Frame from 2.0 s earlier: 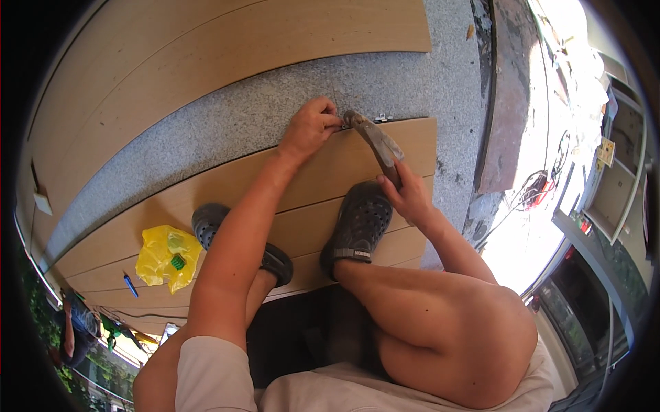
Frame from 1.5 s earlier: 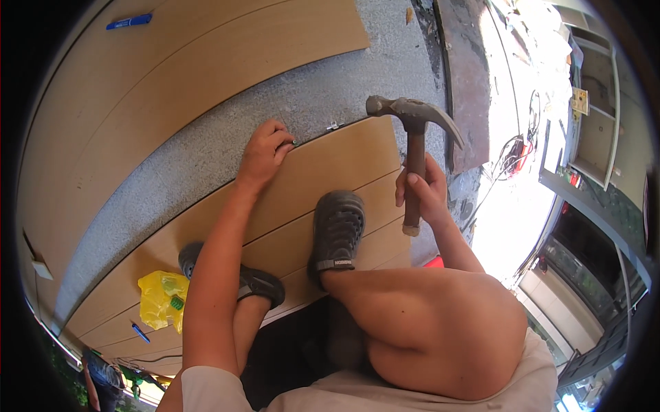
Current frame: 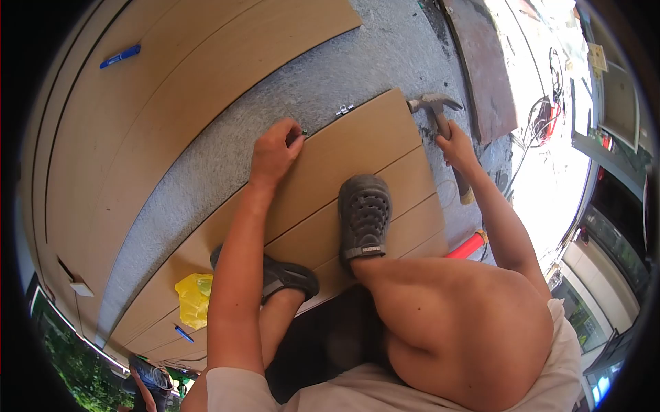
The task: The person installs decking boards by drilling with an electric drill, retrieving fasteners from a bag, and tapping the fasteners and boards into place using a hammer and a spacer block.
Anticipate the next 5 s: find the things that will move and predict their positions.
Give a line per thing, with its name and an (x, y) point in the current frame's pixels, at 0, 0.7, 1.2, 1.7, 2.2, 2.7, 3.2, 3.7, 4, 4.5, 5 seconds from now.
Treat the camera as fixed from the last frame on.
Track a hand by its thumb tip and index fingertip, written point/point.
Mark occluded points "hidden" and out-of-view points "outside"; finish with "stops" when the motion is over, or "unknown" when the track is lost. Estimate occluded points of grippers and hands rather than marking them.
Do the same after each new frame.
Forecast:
claw hammer: (443, 129) (444, 133) (443, 124) (368, 140) (356, 140) (364, 137) (360, 137) (355, 139) (355, 134) (423, 103) (420, 88)
left hand: (300, 137)/(299, 128) (299, 137)/(303, 134) (305, 138)/(309, 132) (295, 146)/(296, 139) (295, 150)/(292, 150) (298, 148)/(293, 149) (294, 151)/(290, 151) (295, 150)/(291, 152) (297, 150)/(293, 152) (310, 141)/(305, 138) (328, 115)/(327, 106)
right hand: (438, 137)/(443, 134) (436, 139)/(440, 138) (431, 139)/(436, 121) (373, 167)/(379, 156) (366, 163)/(363, 146) (371, 162)/(363, 146) (368, 164)/(363, 148) (369, 162)/(361, 146) (368, 159)/(362, 144) (421, 103)/(418, 111) (420, 80)/(420, 92)

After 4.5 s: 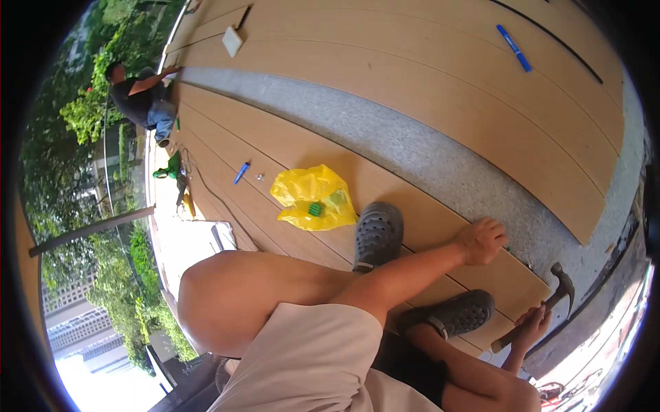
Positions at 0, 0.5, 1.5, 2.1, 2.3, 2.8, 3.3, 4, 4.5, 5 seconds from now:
claw hammer: (546, 307) (552, 298) (553, 292) (556, 302) (558, 311) stops
white spacer block: (232, 41) (232, 41) (232, 41) (232, 41) (232, 41) (232, 41) (232, 41) (255, 43) (506, 233) (508, 255)
left hand: (497, 247)/(498, 243) (511, 245)/(515, 240) (507, 235)/(509, 225) (284, 146)/(282, 140) (278, 116)/(275, 113) (282, 121)/(277, 115) (286, 121)/(282, 116) (267, 117)/(263, 110) (459, 207)/(477, 188) (468, 225)/(476, 218)
right hand: (544, 305)/(538, 306) (553, 293)/(546, 298) (551, 288)/(552, 294) (578, 201)/(580, 202) (521, 133)/(528, 137) (283, 44)/(290, 39) (248, 47)/(259, 33) (320, 35)/(330, 29) (535, 253)/(541, 241) (517, 260)/(522, 250)

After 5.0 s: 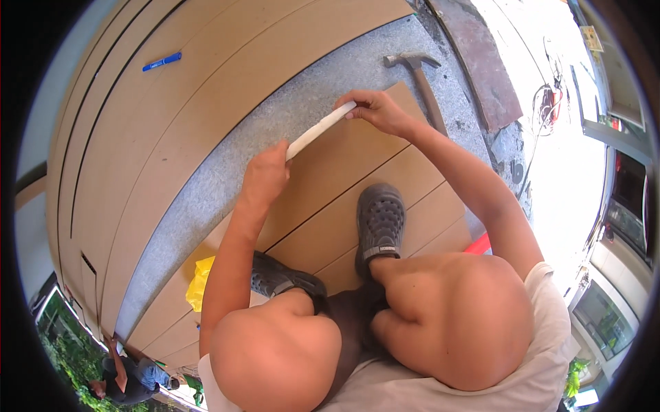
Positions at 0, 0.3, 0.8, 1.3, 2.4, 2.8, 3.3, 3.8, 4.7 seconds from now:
claw hammer: (425, 88) (425, 88) (425, 89) (445, 131) (392, 129) (385, 132) (398, 133) (372, 133) (441, 72)
white spacer block: (319, 130) (325, 129) (331, 126) (324, 127) (317, 122) (308, 127) (314, 128) (308, 135) (265, 106)
left hand: (288, 160)/(283, 150) (292, 155)/(289, 143) (295, 150)/(298, 144) (301, 151)/(303, 145) (297, 145)/(298, 141) (285, 147)/(288, 139) (286, 152)/(291, 144) (289, 151)/(291, 146) (249, 120)/(243, 101)
right hand: (346, 114)/(338, 106) (349, 115)/(339, 108) (425, 91)/(433, 80) (429, 143)/(433, 131) (378, 151)/(381, 139) (375, 149)/(380, 136) (379, 156)/(382, 136) (375, 160)/(378, 151) (432, 68)/(444, 69)

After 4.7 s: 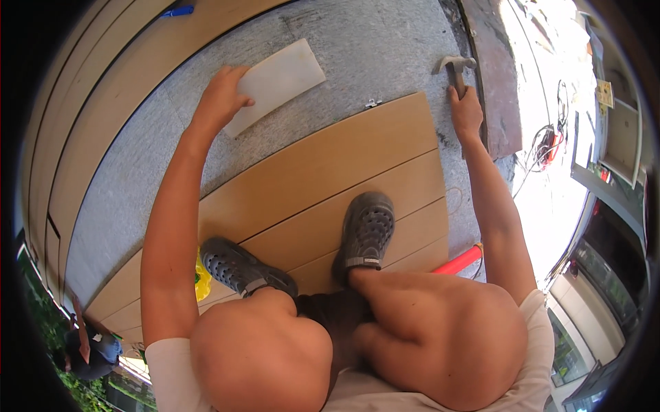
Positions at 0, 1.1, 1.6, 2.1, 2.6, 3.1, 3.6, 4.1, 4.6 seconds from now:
claw hammer: (460, 93) (455, 98) (455, 98) (455, 98) (455, 98) (465, 93) (369, 64) (359, 79) (371, 76)
white spacer block: (274, 87) (254, 70) stops
metal decking clip: (373, 103) (338, 116) (336, 116) (329, 119) stops
left hand: (248, 96)/(245, 73) (280, 159)/(276, 152) (281, 157)/(276, 152) (280, 155)/(276, 151) (278, 152)/(274, 144) (262, 99)/(251, 67) (268, 168)/(269, 156) stops
right hand: (452, 87)/(462, 90) (353, 110)/(353, 109) (347, 112)/(347, 113) (342, 117)/(335, 117) (360, 109)/(351, 107) (454, 87)/(465, 78) (371, 68)/(367, 59) (361, 81)/(348, 74) (370, 77)/(363, 72)

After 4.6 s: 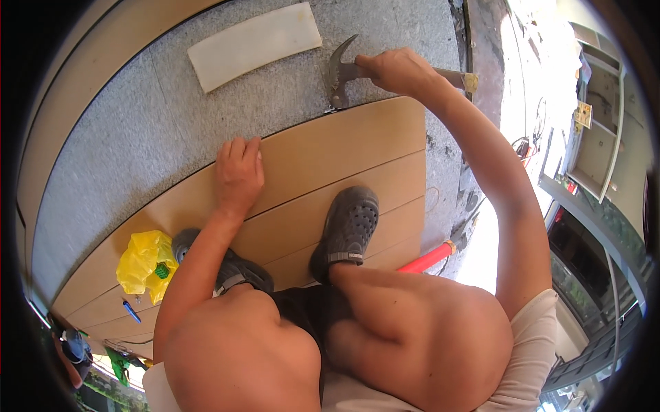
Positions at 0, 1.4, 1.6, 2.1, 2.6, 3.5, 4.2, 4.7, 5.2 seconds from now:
claw hammer: (379, 72) (371, 76) (382, 74) (377, 80) (394, 78) (369, 76) (411, 58) (392, 35) (385, 63)
right hand: (372, 72)/(365, 66) (363, 76)/(360, 68) (373, 78)/(372, 67) (368, 85)/(370, 76) (387, 82)/(392, 73) (363, 78)/(357, 68) (401, 60)/(401, 51) (386, 45)/(380, 40) (377, 62)/(369, 62)

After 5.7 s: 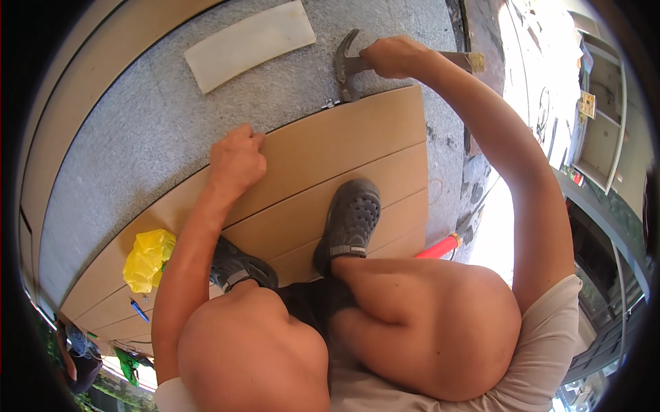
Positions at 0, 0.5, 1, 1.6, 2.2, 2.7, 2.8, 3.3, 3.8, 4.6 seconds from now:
claw hammer: (384, 62) (380, 68) (372, 65) (362, 65) (392, 55) stops
metal decking clip: (331, 104) (331, 104) (331, 104) (331, 104) (331, 104) (331, 104) (331, 104) (333, 103) (330, 103) (349, 76)
right hand: (379, 65)/(371, 64) (380, 77)/(374, 69) (365, 67)/(360, 60) (354, 93)/(350, 84) (369, 57)/(384, 56) (375, 63)/(382, 60) (353, 88)/(353, 85) (339, 97)/(338, 95) (338, 99)/(338, 98) (362, 70)/(362, 68)

